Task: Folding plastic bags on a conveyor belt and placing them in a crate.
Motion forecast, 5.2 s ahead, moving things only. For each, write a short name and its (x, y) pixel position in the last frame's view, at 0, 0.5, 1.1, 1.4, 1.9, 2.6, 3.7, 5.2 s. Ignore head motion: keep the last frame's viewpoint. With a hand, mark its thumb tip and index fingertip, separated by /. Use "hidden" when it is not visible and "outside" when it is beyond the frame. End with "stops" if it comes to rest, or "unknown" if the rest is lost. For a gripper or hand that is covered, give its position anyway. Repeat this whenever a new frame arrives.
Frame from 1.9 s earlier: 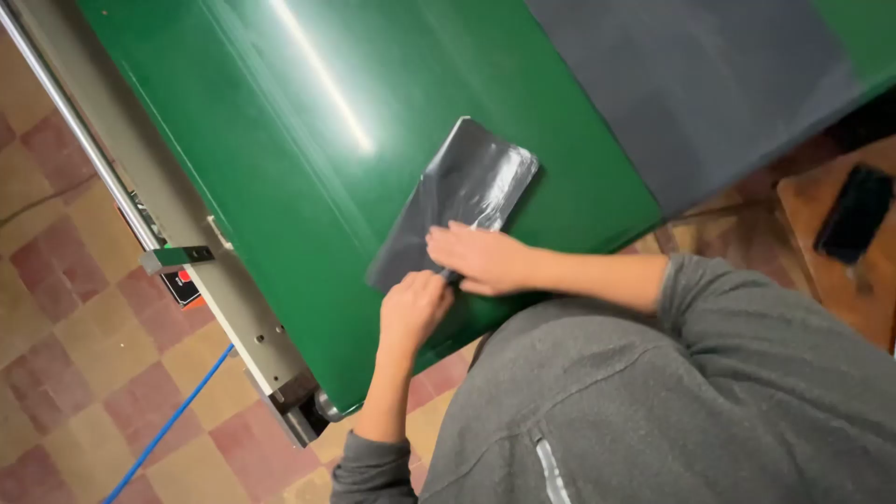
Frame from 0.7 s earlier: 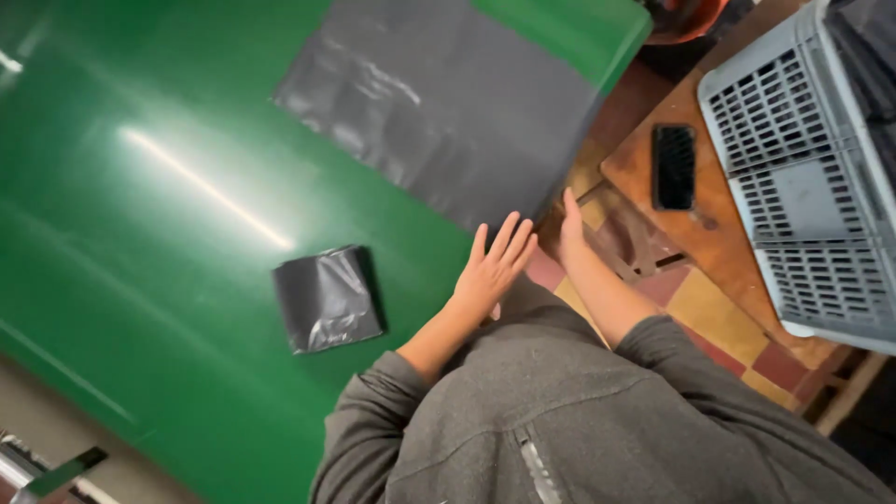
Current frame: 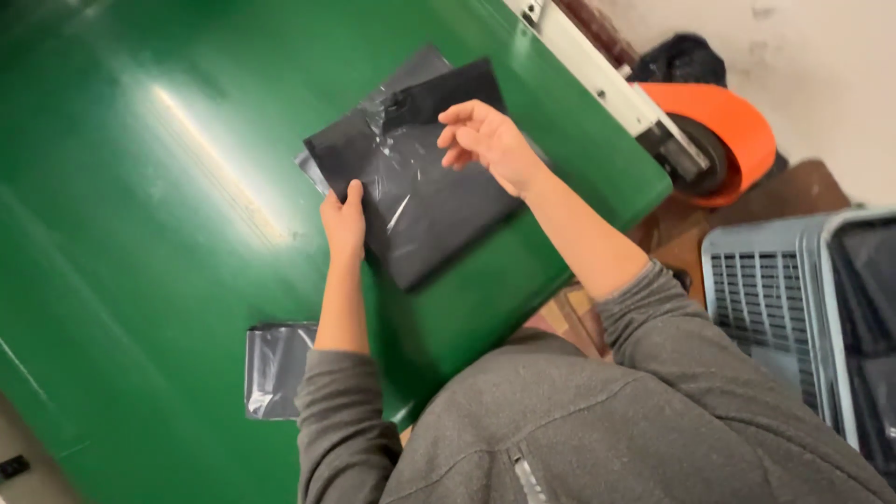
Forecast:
dark grey plastic bag: (280, 370) (280, 370) (280, 370) (280, 370) (280, 370) (280, 370) (275, 401) hidden
dark grey plastic bag: (413, 175) (442, 170) (443, 172) (457, 169) (488, 194) (515, 209) (268, 356) outside
left hand: (355, 183)/(362, 189) (354, 171)/(339, 169) (331, 199)/(385, 175) (410, 223)/(364, 208) (490, 287)/(479, 274) (479, 196)/(458, 194) (243, 348)/(217, 350) outside
right hand: (459, 134)/(443, 121) (440, 85)/(426, 50) (514, 156)/(503, 147) (531, 173)/(520, 166) (494, 273)/(479, 263) (547, 222)/(547, 225) (283, 370)/(292, 314) outside

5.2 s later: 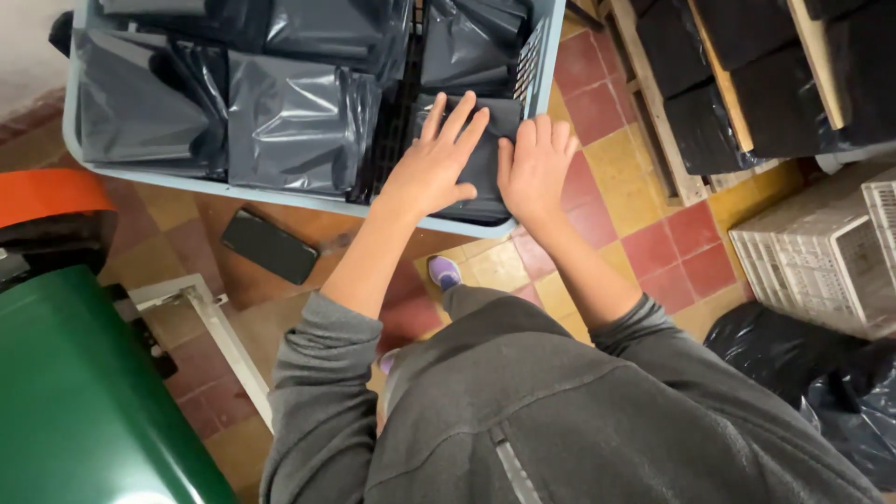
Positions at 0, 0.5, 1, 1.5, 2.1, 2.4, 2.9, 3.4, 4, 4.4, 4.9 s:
dark grey plastic bag: (473, 161) (455, 177) (486, 219) (486, 219) (486, 219) hidden hidden hidden hidden hidden hidden
dark grey plastic bag: hidden hidden outside outside outside (67, 503) outside outside outside outside outside
left hand: (464, 195)/(482, 114) (453, 222)/(474, 147) (245, 430)/(172, 451) outside outside outside outside outside outside (77, 501)/outside outside
right hand: (503, 143)/(520, 137) (511, 170)/(531, 159) (292, 383)/(293, 390) (270, 414)/(253, 411) (11, 439)/outside (8, 423)/outside (5, 464)/outside outside (55, 450)/(47, 457) (59, 472)/(35, 478) (76, 445)/outside

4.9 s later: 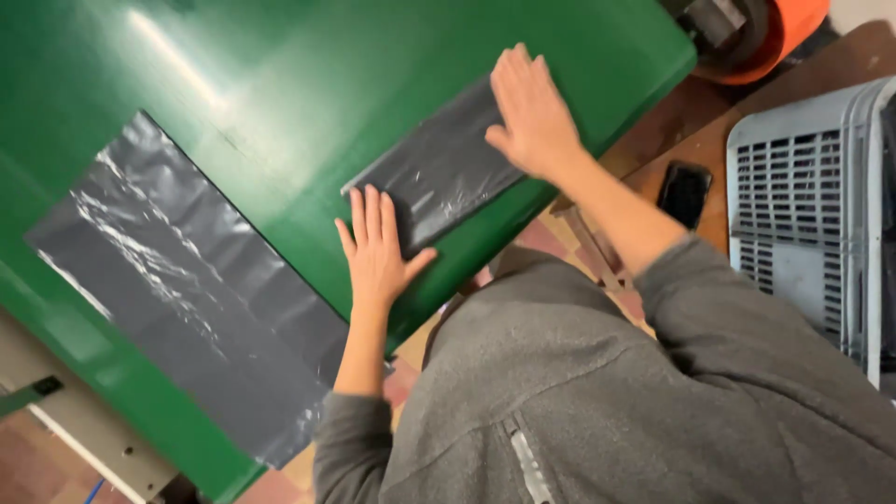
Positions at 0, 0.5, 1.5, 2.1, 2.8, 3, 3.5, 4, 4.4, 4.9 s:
dark grey plastic bag: (441, 161) (518, 163) (472, 197) stops
dark grey plastic bag: (189, 287) (189, 287) (261, 271) (289, 272) (315, 241) (299, 242) (288, 243) (319, 263) (332, 241) (420, 231)
left hand: (434, 251)/(381, 195) (458, 157)/(471, 183) (280, 399)/(252, 385) (170, 358)/(159, 352) (192, 230)/(164, 219) (226, 227)/(244, 220) (184, 304)/(164, 286) (268, 300)/(284, 302) (279, 266)/(264, 270) (359, 267)/(344, 265)
right hand: (489, 135)/(499, 68) (539, 197)/(532, 198) (351, 358)/(313, 360) (356, 260)/(359, 253) (296, 167)/(286, 145) (281, 173)/(270, 158) (334, 246)/(323, 246) (331, 333)/(303, 334) (345, 254)/(335, 252) (443, 239)/(456, 211)

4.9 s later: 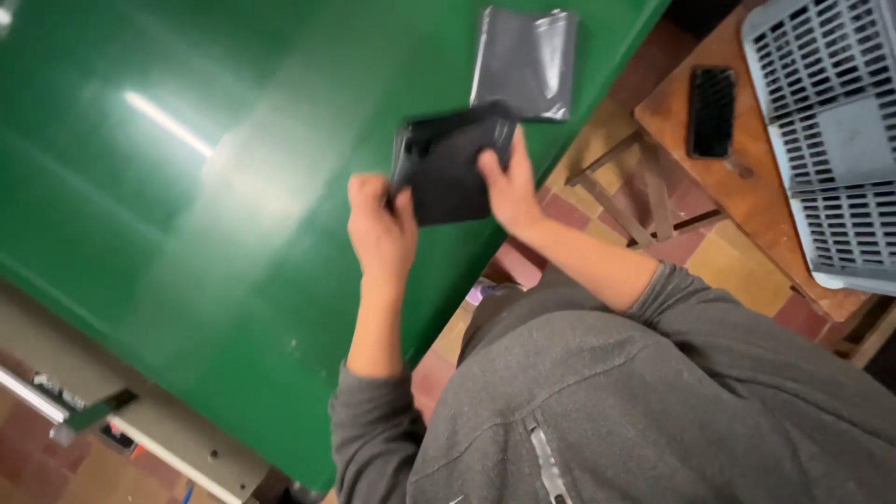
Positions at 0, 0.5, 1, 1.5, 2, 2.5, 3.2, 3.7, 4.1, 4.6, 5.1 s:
dark grey plastic bag: (451, 165) (495, 90) (626, 100) outside outside outside outside outside hidden hidden hidden
dark grey plastic bag: hidden hidden hidden hidden hidden outside (490, 124) (502, 73) (462, 62) (447, 55) (468, 63)
left hand: (402, 186)/(386, 183) (481, 76)/(459, 82) (699, 89)/(715, 63) outside outside outside (543, 240)/(549, 228) (432, 107)/(423, 91) (373, 84)/(364, 96) (420, 89)/(396, 80) (357, 166)/(397, 137)
right hand: (483, 153)/(491, 121) (539, 67)/(564, 25) (719, 90)/outside outside outside outside (604, 190)/(593, 173) (613, 15)/outside outside outside (548, 60)/(540, 53)

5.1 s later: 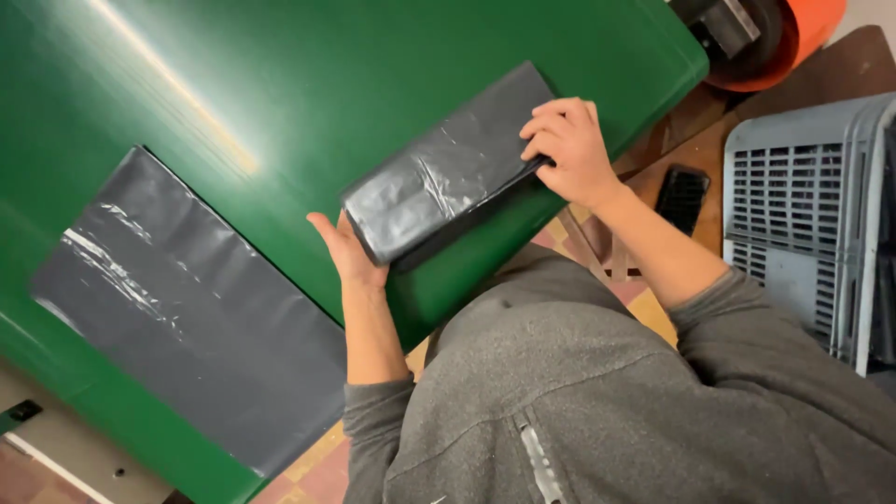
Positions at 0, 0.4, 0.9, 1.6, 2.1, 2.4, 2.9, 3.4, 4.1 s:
dark grey plastic bag: (448, 168) (487, 169) (525, 193) (530, 180) (514, 202) (436, 216) stops
dark grey plastic bag: (189, 308) (189, 308) (189, 308) (189, 308) (189, 308) (189, 308) (207, 296) (192, 231) (221, 220)
left hand: (308, 215)/(364, 182) (446, 246)/(429, 231) (504, 177)/(499, 181) (479, 175)/(459, 180) (355, 318)/(350, 322) (210, 389)/(205, 386) (194, 441)/(190, 441) (28, 284)/(64, 259) (115, 234)/(100, 234)
right hand: (542, 161)/(534, 156) (559, 178)/(550, 169) (523, 246)/(504, 240) (481, 233)/(474, 203) (476, 239)/(465, 181) (407, 365)/(401, 355) (367, 337)/(371, 311) (246, 162)/(232, 168) (232, 132)/(223, 107)

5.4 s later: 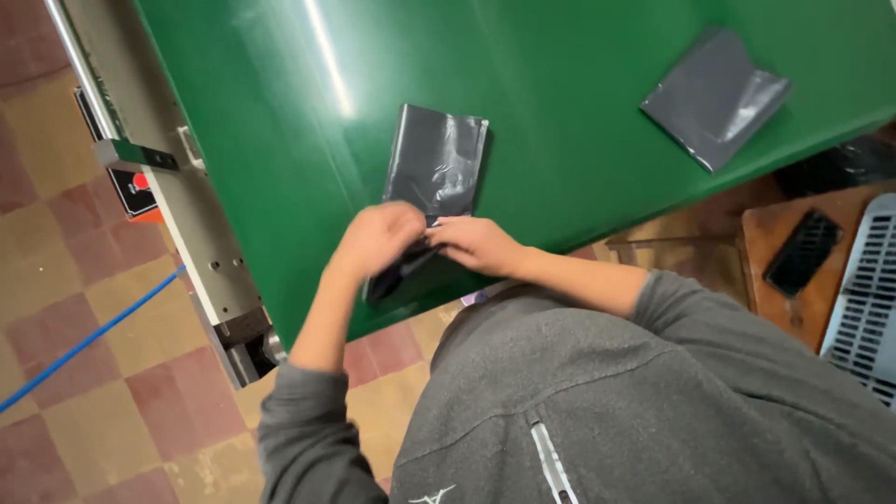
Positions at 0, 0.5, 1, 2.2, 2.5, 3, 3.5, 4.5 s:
dark grey plastic bag: (431, 189) (436, 147) (609, 140) outside outside outside hidden hidden
dark grey plastic bag: hidden hidden hidden hidden hidden hidden (573, 3) (594, 188)
left hand: (422, 224)/(416, 233) (399, 143)/(378, 154) (583, 162)/(567, 156) outside outside outside (668, 279)/(659, 242) (521, 351)/(516, 338)
right hand: (444, 251)/(430, 237) (468, 155)/(472, 159) (645, 156)/(650, 135) outside outside outside (752, 261)/(790, 217) (674, 279)/(661, 268)

